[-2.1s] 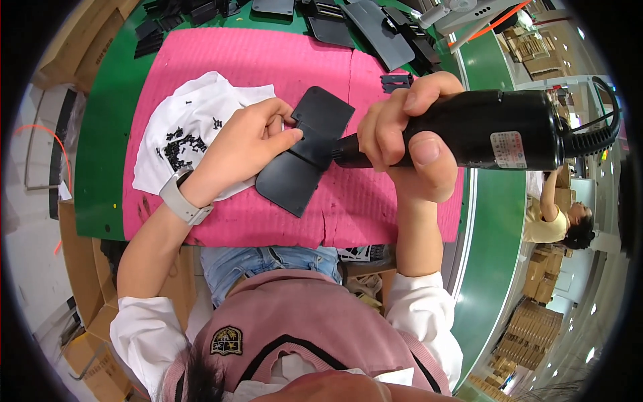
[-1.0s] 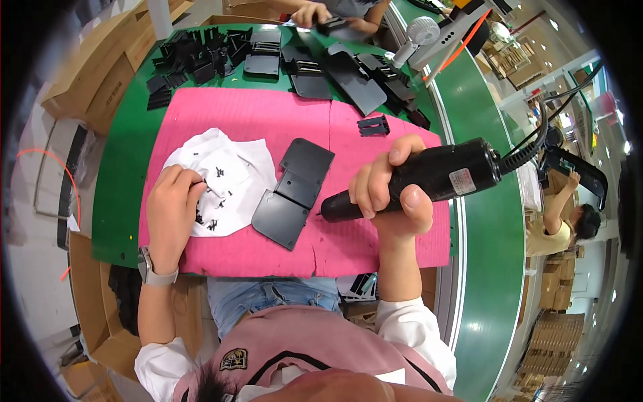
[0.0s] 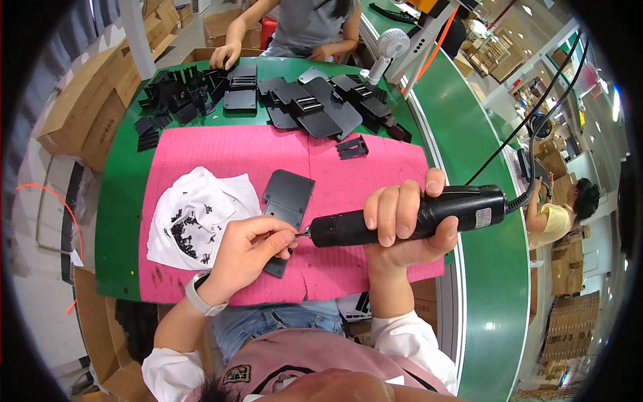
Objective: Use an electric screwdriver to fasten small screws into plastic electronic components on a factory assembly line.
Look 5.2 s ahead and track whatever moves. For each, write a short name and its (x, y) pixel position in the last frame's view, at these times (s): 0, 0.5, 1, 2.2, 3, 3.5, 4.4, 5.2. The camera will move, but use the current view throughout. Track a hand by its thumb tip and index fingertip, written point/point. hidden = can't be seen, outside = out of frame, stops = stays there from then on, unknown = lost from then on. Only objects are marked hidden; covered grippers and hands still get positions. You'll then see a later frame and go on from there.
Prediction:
black electric screwdriver: (412, 217) (397, 216) (390, 201) (299, 143) (296, 153) (411, 183) (415, 170) (415, 170)
black plastic stand plate: (282, 211) (282, 211) (282, 211) (282, 225) (284, 226) (284, 225) hidden (124, 194)
black plastic stand plate: (309, 107) (309, 107) (309, 107) (309, 107) (309, 107) (309, 107) (309, 105) (198, 152)
small black screw: (298, 235) (290, 240) (284, 237) hidden hidden hidden hidden hidden
left hand: (290, 238)/(295, 234) (288, 246)/(290, 240) (281, 247)/(279, 230) (269, 211)/(266, 203) (269, 210)/(268, 201) (271, 221)/(267, 206) (147, 158)/(147, 148) (169, 166)/(180, 133)
right hand: (460, 228)/(435, 185) (430, 220)/(405, 179) (440, 184)/(395, 153) (259, 177)/(261, 145) (252, 201)/(253, 159) (417, 249)/(357, 137) (324, 127)/(322, 99) (266, 159)/(267, 133)

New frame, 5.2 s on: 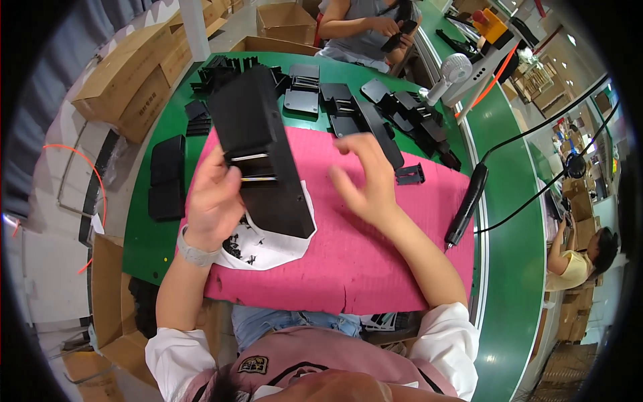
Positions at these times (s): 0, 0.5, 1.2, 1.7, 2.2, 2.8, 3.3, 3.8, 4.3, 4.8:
black electric screwdriver: (466, 206) (466, 206) (466, 206) (466, 206) (466, 206) (466, 206) (466, 206) (466, 206) (465, 200) (461, 235)
black plastic stand plate: (259, 156) (184, 127) (111, 147) (141, 132) (246, 158) (286, 194) (343, 228) (335, 228) stops
small black plastic cover: hidden hidden (199, 109) (235, 107) (301, 108) (293, 190) (349, 221) (339, 225) stops
left hand: (228, 167)/(242, 133) (134, 139)/(161, 112) (80, 169)/(90, 145) (106, 147)/(120, 124) (228, 144)/(243, 136) (279, 186)/(289, 168) (233, 225)/(234, 209) (231, 215)/(226, 213) (230, 198)/(229, 195) (328, 233)/(337, 228)
right hand: (329, 173)/(333, 148) (274, 89)/(269, 64) (198, 136)/(201, 120) (204, 137)/(205, 125) (303, 119)/(302, 104) (301, 212)/(295, 193) (356, 236)/(353, 220) (435, 198)/(441, 186) (461, 190)/(468, 187) (532, 253)/(506, 183)

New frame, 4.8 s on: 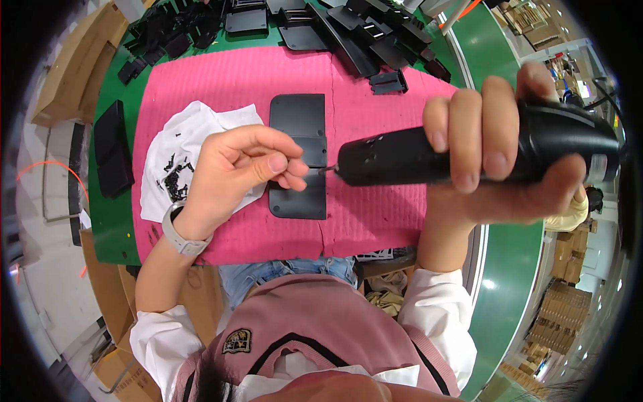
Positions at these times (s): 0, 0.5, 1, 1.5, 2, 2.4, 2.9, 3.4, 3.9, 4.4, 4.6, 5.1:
black electric screwdriver: (472, 151) (453, 177) (439, 207) (451, 135) (404, 90) (403, 96) (435, 150) (427, 148) (363, 92) (324, 64) (324, 61) (327, 75)
black plastic stand plate: (300, 154) (300, 154) (300, 154) (300, 154) (299, 155) (299, 156) (291, 158) (291, 158) (295, 160) (297, 164) (297, 164) (292, 181)
small black plastic cover: (309, 152) (309, 152) (309, 152) (309, 152) (304, 152) (303, 152) (295, 151) (299, 154) (302, 155) stops
small black screw: hidden (294, 171) (290, 173) (324, 153) hidden hidden hidden hidden hidden hidden hidden hidden
left hand: (282, 160)/(294, 152) (288, 169)/(298, 159) (293, 178)/(305, 157) (264, 144)/(256, 116) (284, 152)/(280, 133) (284, 154)/(280, 138) (273, 153)/(280, 140) (273, 158)/(283, 143) (285, 154)/(278, 135) (283, 153)/(278, 135) stops
right hand: (578, 194)/(542, 70) (537, 244)/(525, 150) (501, 299)/(509, 190) (469, 142)/(426, 64) (365, 102)/(360, 64) (346, 109)/(350, 79) (550, 180)/(508, 93) (536, 154)/(485, 74) (303, 105)/(308, 65) (246, 110)/(262, 68) (249, 126)/(258, 65) (240, 146)/(237, 86)

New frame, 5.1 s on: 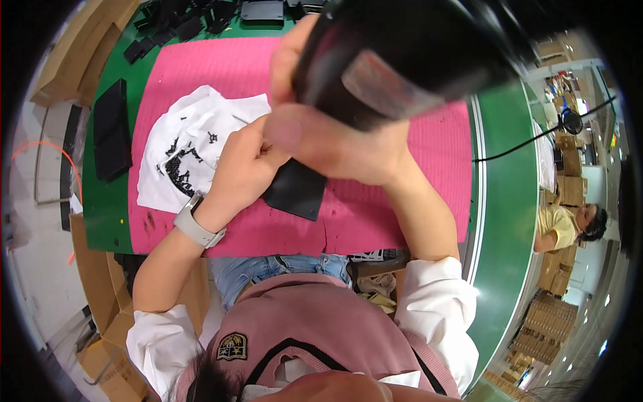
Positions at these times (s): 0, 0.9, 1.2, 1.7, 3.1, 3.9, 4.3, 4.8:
black electric screwdriver: (367, 70) (450, 135) (462, 143) stops
black plastic stand plate: (300, 175) (303, 152) (267, 177) (103, 253) hidden hidden hidden hidden
black plastic stand plate: hidden (393, 33) (393, 33) (393, 33) (274, 104) (286, 119) (284, 124) (293, 135)
small black plastic cover: hidden hidden hidden hidden hidden (408, 51) (402, 49) (305, 126)
left hand: (291, 142)/(290, 124) (287, 150)/(286, 107) (263, 164)/(215, 120) (67, 255)/(69, 232) (254, 124)/(255, 87) (275, 129)/(280, 103) (279, 128)/(286, 101) (282, 128)/(292, 111)
right hand: (271, 129)/(274, 67) (435, 126)/(464, 98) (292, 210)/(310, 185) (300, 152)/(292, 109) (362, 90)/(366, 67) (409, 64)/(418, 38) (399, 61)/(409, 37) (314, 147)/(305, 118)

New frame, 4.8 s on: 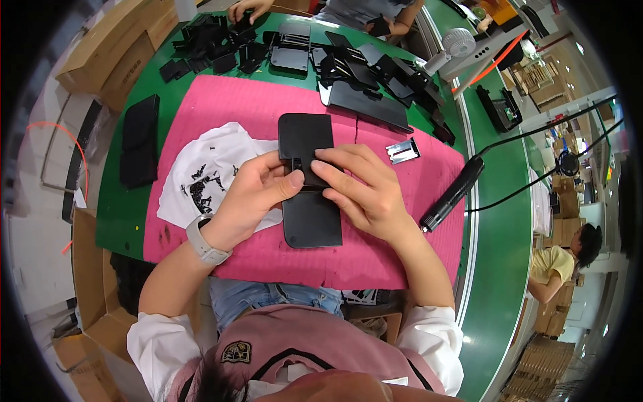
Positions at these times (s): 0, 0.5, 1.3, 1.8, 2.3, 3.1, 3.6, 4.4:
black electric screwdriver: (453, 194) (453, 194) (453, 194) (453, 194) (453, 194) (447, 183) (480, 219) (449, 197)
black plastic stand plate: (308, 180) (310, 180) (315, 193) (328, 202) stops
small black plastic cover: (318, 173) (322, 177) (317, 190) (327, 198) (327, 199) (335, 200) stops
left hand: (300, 173)/(308, 158) (307, 177)/(315, 160) (320, 200)/(326, 179) (207, 181)/(204, 167) (200, 177)/(194, 174) (231, 153)/(237, 160) (322, 186)/(322, 203) (322, 214)/(322, 208)
right hand: (324, 192)/(320, 167) (328, 198)/(335, 184) (327, 217)/(330, 192) (340, 212)/(342, 191) (340, 212)/(340, 191) (445, 172)/(457, 169) (545, 261)/(532, 137) (515, 189)/(481, 141)

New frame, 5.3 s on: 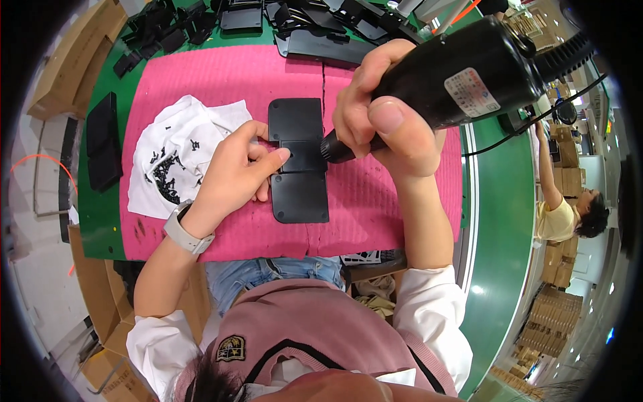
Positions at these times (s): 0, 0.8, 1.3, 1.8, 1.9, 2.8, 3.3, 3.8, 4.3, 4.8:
black electric screwdriver: (432, 90) (430, 143) (438, 136) (438, 140) (437, 142) (405, 102) (373, 79) (368, 76) (470, 106) (446, 138)
small black screw: hidden hidden (294, 157) (291, 160) (293, 164) (271, 164) hidden hidden hidden hidden
left hand: (287, 153)/(276, 147) (258, 122)/(294, 138) (285, 161)/(293, 167) (282, 160)/(295, 166) (283, 161)/(297, 168) (283, 152)/(278, 141) (283, 150)/(279, 145) (283, 150)/(278, 144) (229, 133)/(211, 129) (181, 152)/(180, 145)
right hand: (373, 107)/(368, 73) (498, 179)/(439, 94) (521, 154)/(478, 89) (520, 153)/(475, 85) (520, 155)/(476, 91) (393, 97)/(359, 62) (279, 111)/(300, 74) (279, 119)/(289, 79) (445, 107)/(446, 49) (327, 149)/(287, 132)

